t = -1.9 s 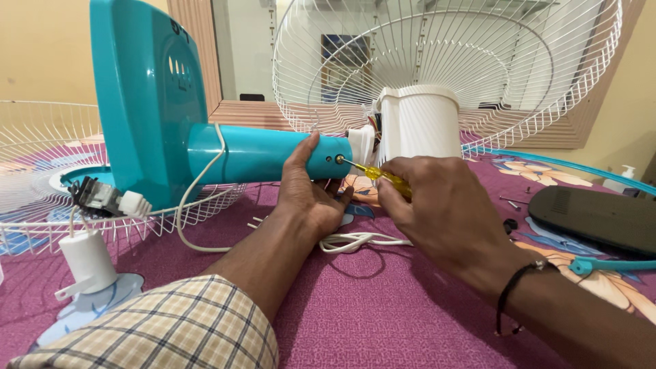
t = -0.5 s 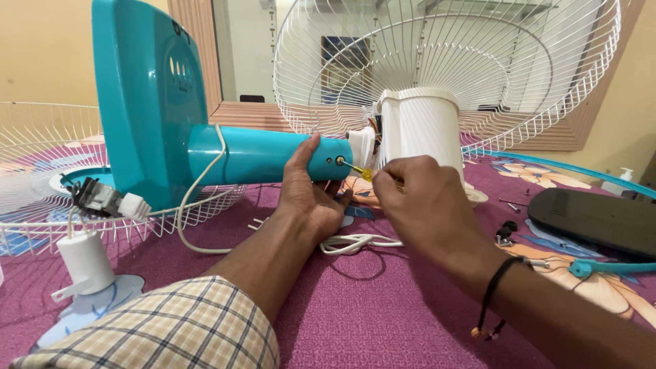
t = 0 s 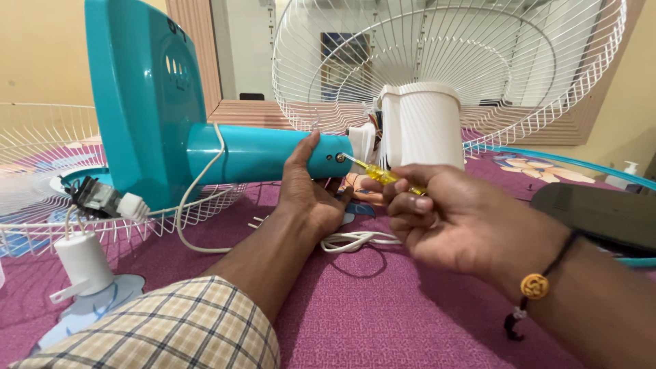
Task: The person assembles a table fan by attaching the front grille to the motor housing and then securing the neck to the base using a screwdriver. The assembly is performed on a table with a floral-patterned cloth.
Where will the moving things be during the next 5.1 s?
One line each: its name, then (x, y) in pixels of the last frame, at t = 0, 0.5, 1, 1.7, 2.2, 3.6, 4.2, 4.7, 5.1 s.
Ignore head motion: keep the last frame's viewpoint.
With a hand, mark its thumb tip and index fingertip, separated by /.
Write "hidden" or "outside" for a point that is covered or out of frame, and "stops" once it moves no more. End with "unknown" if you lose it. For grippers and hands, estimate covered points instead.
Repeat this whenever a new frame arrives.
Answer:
yellow-handled screwdriver: (383, 176) (383, 168) (379, 168) (369, 177) (374, 178) (376, 177) (373, 179) (391, 164) (383, 168)
right hand: (401, 170)/(382, 183) (384, 174)/(387, 166) (377, 170)/(378, 167) (380, 176)/(357, 184) (379, 167)/(360, 193) (375, 183)/(384, 178) (386, 184)/(354, 185) (388, 169)/(386, 151) (383, 176)/(383, 161)

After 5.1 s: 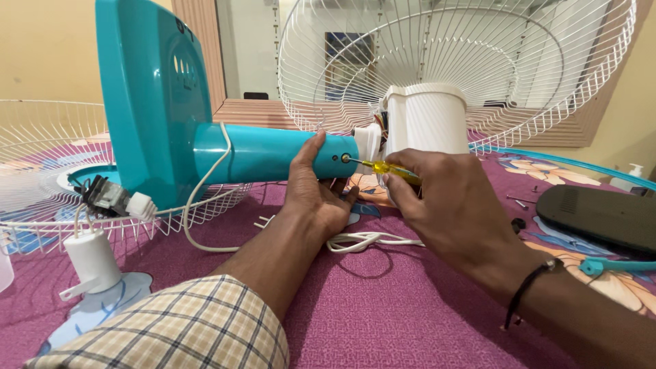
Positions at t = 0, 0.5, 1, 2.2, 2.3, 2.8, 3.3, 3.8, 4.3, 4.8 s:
yellow-handled screwdriver: (387, 169) (380, 173) (372, 178) (389, 173) (388, 169) (382, 162) (373, 169) (383, 173) (385, 163) (381, 162)
right hand: (388, 177)/(388, 161) (384, 175)/(390, 184) (388, 176)/(363, 185) (390, 178)/(392, 173) (387, 174)/(385, 157) (385, 175)/(379, 156) (389, 166)/(392, 197) (399, 174)/(367, 183) (393, 175)/(385, 157) (387, 173)/(379, 159)

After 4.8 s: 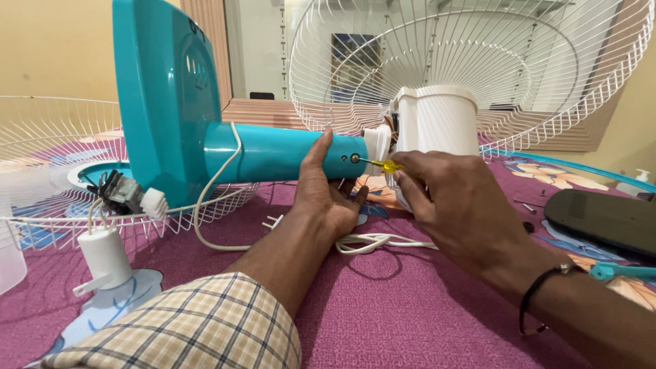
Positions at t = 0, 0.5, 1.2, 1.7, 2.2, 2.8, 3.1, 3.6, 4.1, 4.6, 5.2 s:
yellow-handled screwdriver: (394, 166) (385, 172) (385, 175) (407, 160) (407, 163) (410, 154) (401, 164) (395, 172) (395, 170) (395, 173) (389, 174)
right hand: (400, 178)/(391, 164) (392, 166)/(396, 184) (400, 178)/(369, 183) (416, 158)/(409, 165) (399, 168)/(402, 156) (417, 166)/(410, 150) (406, 173)/(393, 156) (395, 184)/(381, 161) (391, 182)/(385, 161) (389, 182)/(383, 162) (386, 184)/(382, 164)

